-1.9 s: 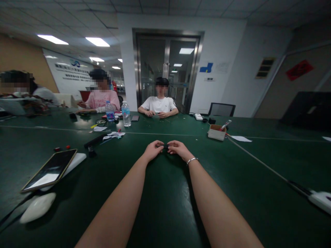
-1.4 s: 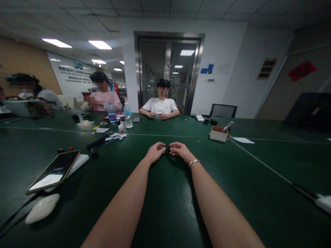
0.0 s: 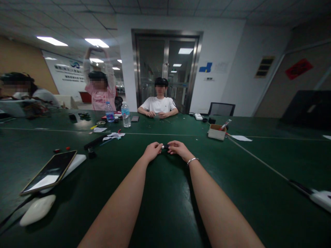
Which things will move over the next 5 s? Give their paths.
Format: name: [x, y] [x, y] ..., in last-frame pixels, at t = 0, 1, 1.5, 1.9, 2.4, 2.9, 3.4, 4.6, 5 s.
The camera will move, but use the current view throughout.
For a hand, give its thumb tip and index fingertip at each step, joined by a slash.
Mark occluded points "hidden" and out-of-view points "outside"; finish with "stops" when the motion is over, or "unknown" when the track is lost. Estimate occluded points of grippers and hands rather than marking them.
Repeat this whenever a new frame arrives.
left hand: [163, 144]/[162, 148] [163, 148]/[162, 146] [162, 144]/[161, 150] [162, 143]/[160, 153] [160, 139]/[161, 151] [163, 146]/[162, 145] [162, 142]/[160, 146] [159, 139]/[158, 150] [163, 146]/[163, 139]
right hand: [169, 148]/[168, 144] [169, 148]/[168, 144] [169, 149]/[167, 142] [167, 151]/[164, 147] [163, 148]/[162, 147] [164, 148]/[164, 145] [165, 148]/[164, 145] [163, 149]/[160, 144] [166, 146]/[164, 142]

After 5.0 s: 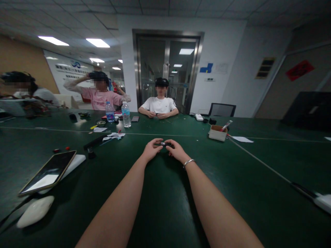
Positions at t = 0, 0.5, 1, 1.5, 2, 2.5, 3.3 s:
left hand: [164, 146]/[163, 140] [163, 143]/[161, 146] [161, 142]/[160, 145] [161, 144]/[164, 140] [162, 145]/[163, 145] [161, 143]/[159, 148] [161, 145]/[163, 139]
right hand: [166, 147]/[164, 143] [166, 149]/[163, 144] [163, 149]/[164, 146] [163, 152]/[166, 150] stops

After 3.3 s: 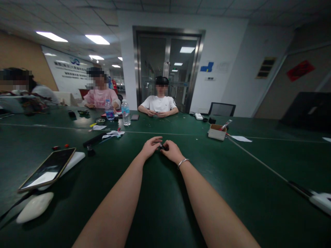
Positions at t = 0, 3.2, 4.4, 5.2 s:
black binder clip: [162, 147] [240, 156] hidden [242, 158]
black binder clip: [91, 152] [98, 151] [164, 145] [162, 145]
left hand: [161, 143]/[162, 138] [103, 143]/[100, 144] [166, 146]/[166, 139] [160, 145]/[161, 143]
right hand: [162, 151]/[164, 148] [237, 151]/[238, 150] [224, 132]/[237, 126] [163, 147]/[163, 144]

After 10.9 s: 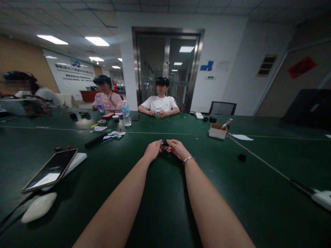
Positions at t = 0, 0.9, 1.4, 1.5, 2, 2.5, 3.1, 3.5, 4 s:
left hand: [161, 140]/[162, 148] [163, 142]/[162, 141] stops

